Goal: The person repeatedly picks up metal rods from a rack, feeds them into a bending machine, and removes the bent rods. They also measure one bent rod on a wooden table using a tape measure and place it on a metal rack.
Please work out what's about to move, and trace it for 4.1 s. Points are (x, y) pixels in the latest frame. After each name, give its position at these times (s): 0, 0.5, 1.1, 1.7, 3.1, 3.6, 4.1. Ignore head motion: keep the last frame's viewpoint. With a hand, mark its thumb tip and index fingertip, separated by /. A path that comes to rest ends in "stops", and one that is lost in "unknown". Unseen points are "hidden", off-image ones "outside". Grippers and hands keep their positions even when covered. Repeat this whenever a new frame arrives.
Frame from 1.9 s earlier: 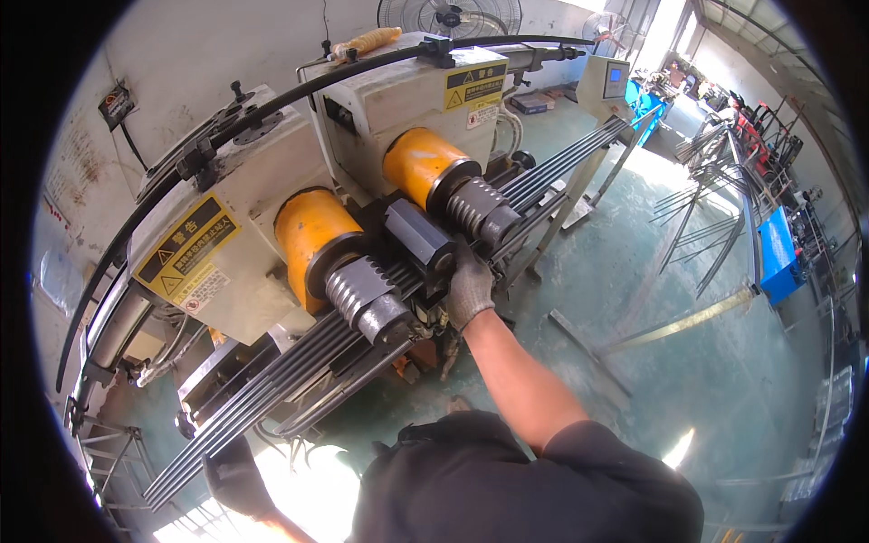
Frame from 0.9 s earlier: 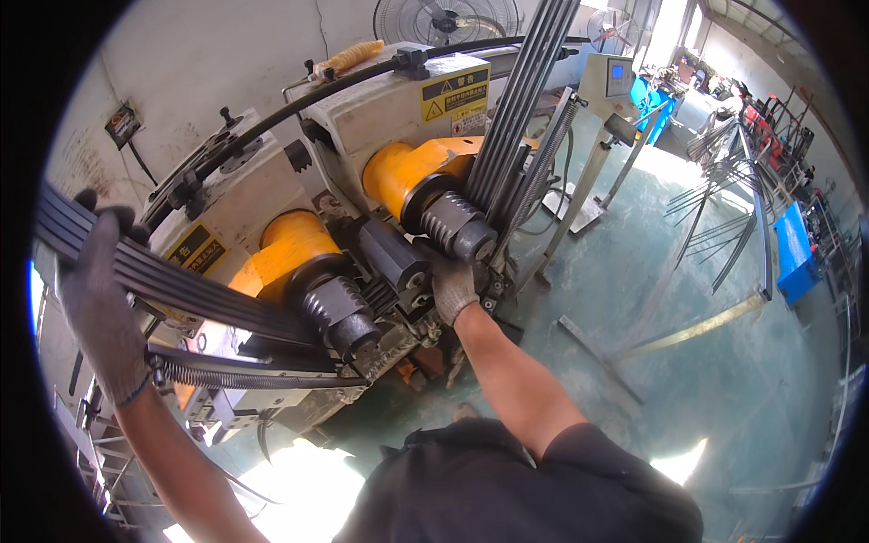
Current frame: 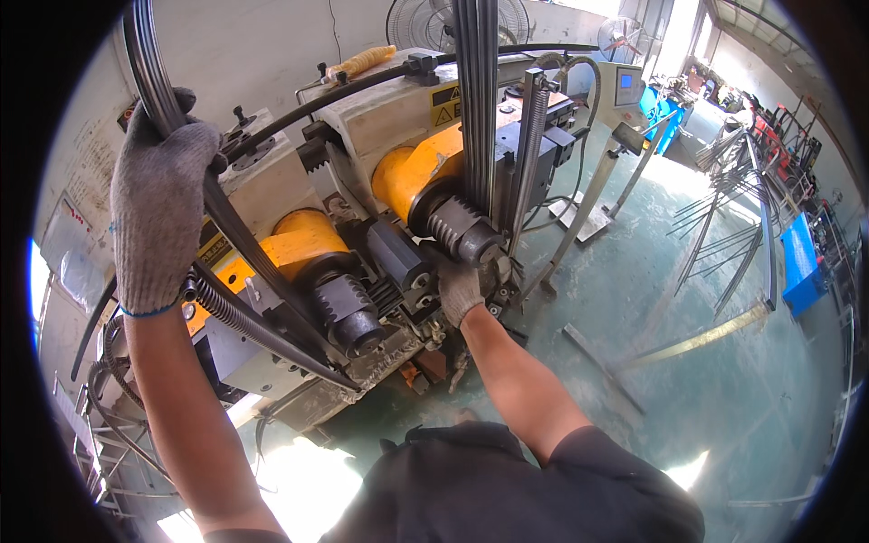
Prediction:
bundle of dark metal rods: (410, 292) (409, 291) (411, 289) (411, 287) (509, 337) (740, 361) (779, 289)
left hand: (207, 131)/(203, 124) (208, 125)/(199, 111) (186, 165)/(179, 139) (206, 204)/(199, 159) (177, 438)/(169, 389) (434, 453)/(448, 430) (641, 396)/(637, 387)
right hand: (426, 247)/(425, 250) (426, 248)/(427, 249) (428, 252)/(427, 250) (431, 273)/(424, 258) (485, 312)/(481, 307) (740, 330)/(738, 333) (778, 267)/(779, 266)

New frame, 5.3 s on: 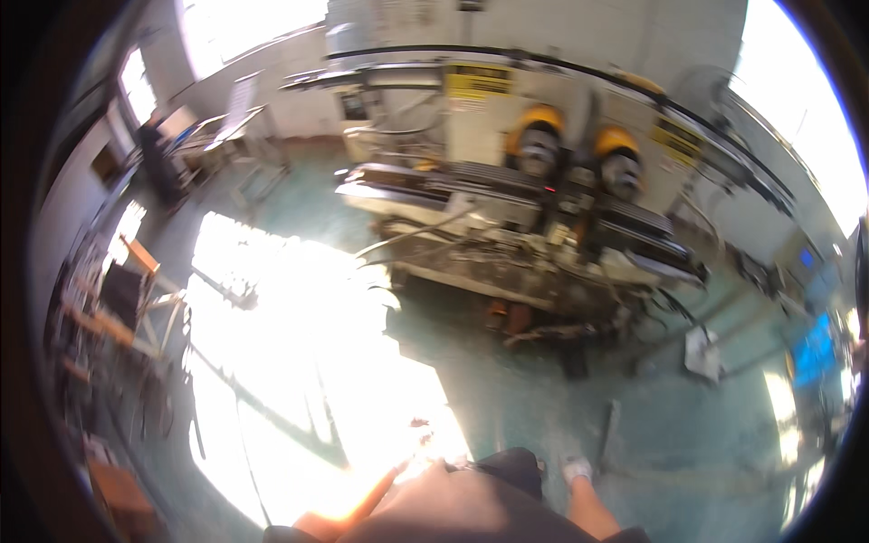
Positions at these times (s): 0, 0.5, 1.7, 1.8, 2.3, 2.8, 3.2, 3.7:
left hand: (421, 438)/(423, 432) (311, 437)/(311, 427) (125, 339)/(125, 339) (119, 332)/(119, 332) (90, 310)/(89, 309) (94, 303)/(93, 305) (91, 310)/(91, 311) (91, 311)/(92, 314)
right hand: (561, 460)/(568, 459) (465, 400)/(474, 400) (240, 315)/(245, 315) (222, 306)/(225, 307) (149, 288)/(155, 285) (149, 292)/(152, 277) (149, 299)/(153, 291) (149, 292)/(151, 289)

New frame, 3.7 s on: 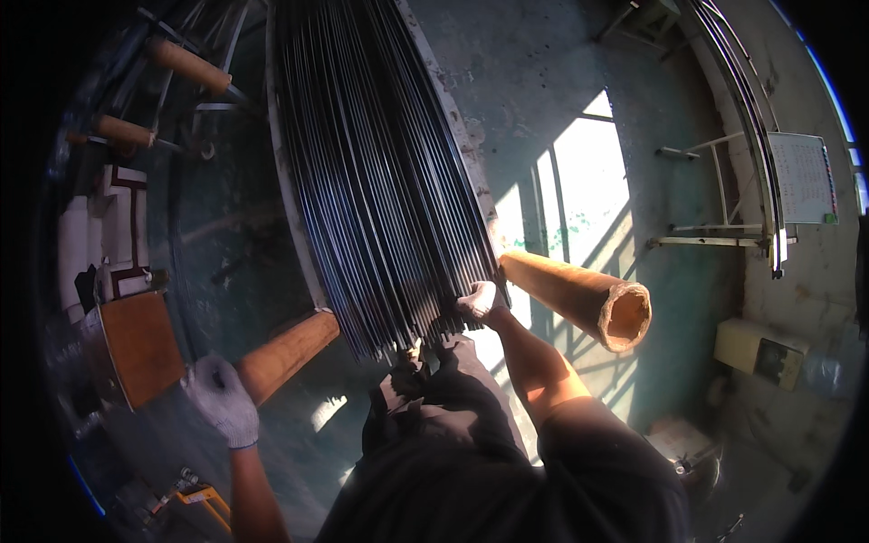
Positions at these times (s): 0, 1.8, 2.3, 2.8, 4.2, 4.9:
bundle of dark metal rods: (414, 143) outside outside outside outside outside
left hand: (218, 364)/(221, 364) (503, 493)/(501, 496) outside outside outside outside
right hand: (459, 305)/(471, 303) outside outside outside outside outside

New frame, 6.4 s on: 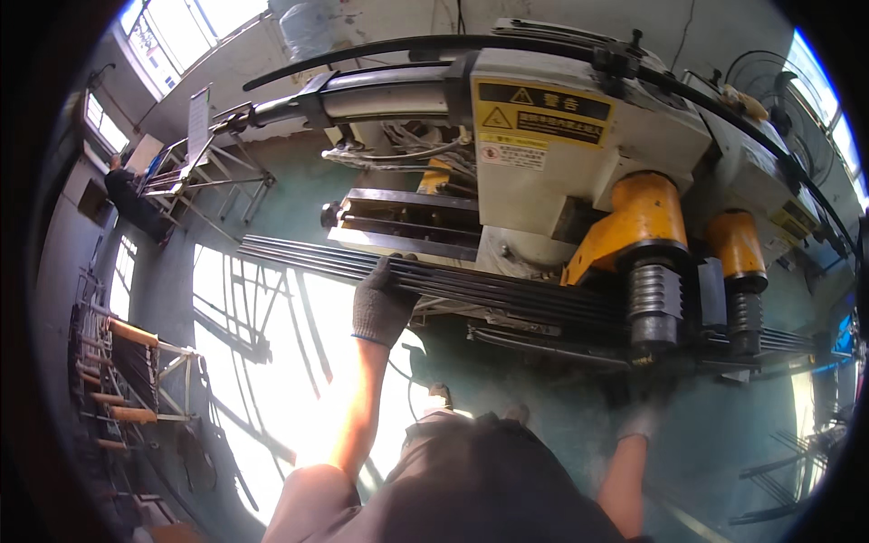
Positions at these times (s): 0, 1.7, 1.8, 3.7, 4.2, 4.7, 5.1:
bundle of dark metal rods: (649, 320) (656, 375) (656, 375) (696, 334) stops
left hand: (388, 265)/(399, 259) (397, 323)/(410, 324) (412, 329)/(422, 330) outside/(488, 25) (721, 50)/(692, 11) (721, 65)/(704, 33) (730, 68)/(711, 31)
right hand: (655, 387)/(655, 380) (588, 405)/(587, 406) (592, 404)/(590, 406) (700, 295)/(697, 290) stops

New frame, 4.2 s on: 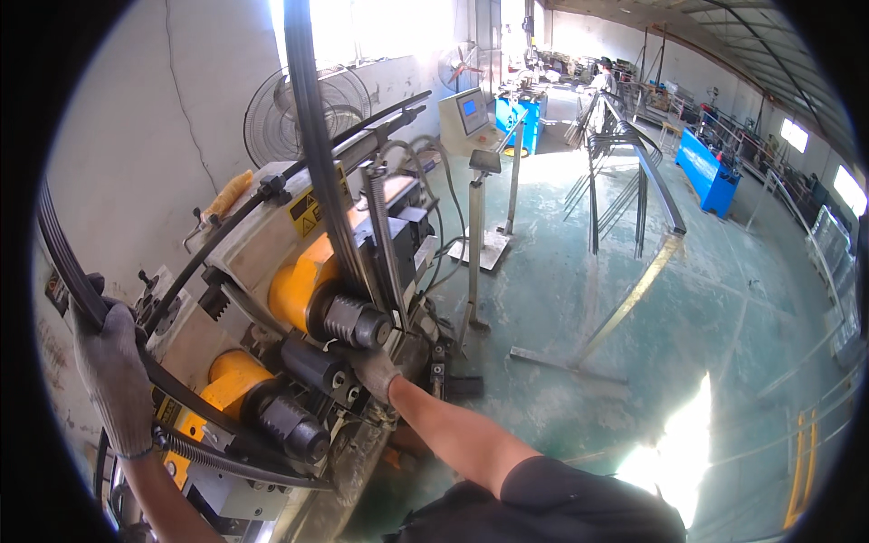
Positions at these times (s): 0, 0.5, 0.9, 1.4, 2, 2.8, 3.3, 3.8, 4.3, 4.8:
bundle of dark metal rods: (339, 384) (339, 381) (339, 381) (339, 379) (334, 384) (340, 387) (342, 389) (556, 375) (702, 265) (657, 186)
left hand: (111, 315)/(98, 298) (120, 322)/(111, 300) (119, 321)/(108, 297) (119, 321)/(112, 309) (123, 358)/(112, 324) (121, 378)/(112, 350) (115, 376)/(110, 350) outside (557, 446)/(552, 441) (580, 396)/(565, 398)
right hand: (334, 348)/(334, 339) (332, 347)/(335, 339) (333, 349)/(334, 340) (332, 350)/(333, 344) (339, 366)/(339, 360) (341, 368)/(341, 358) (339, 373)/(340, 370) (536, 345)/(532, 356) (692, 233)/(695, 234) (657, 179)/(659, 179)

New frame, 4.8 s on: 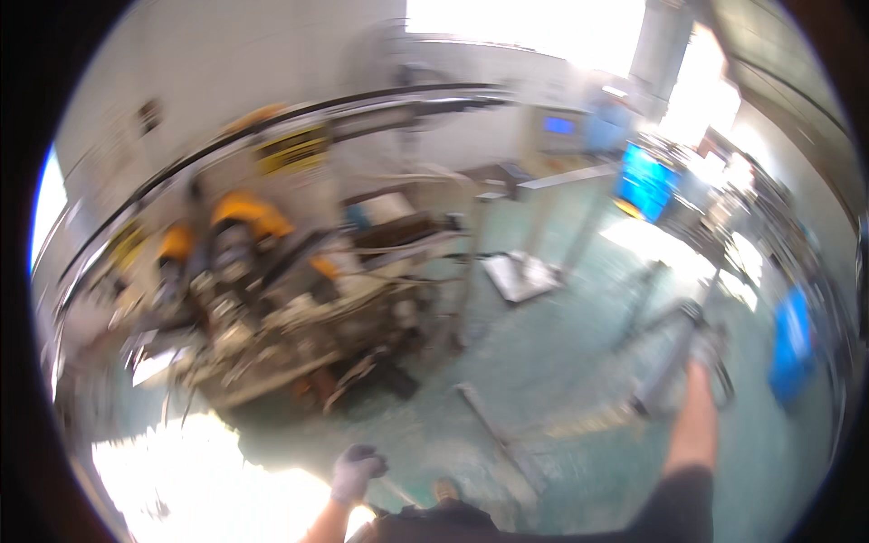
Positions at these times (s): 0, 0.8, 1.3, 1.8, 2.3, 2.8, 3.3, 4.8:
left hand: (376, 460)/(375, 450) outside outside unknown
right hand: (707, 322)/(712, 323) (334, 441)/(336, 433) (267, 502)/(275, 496) (130, 495)/(133, 491) (165, 533)/(166, 533) unknown

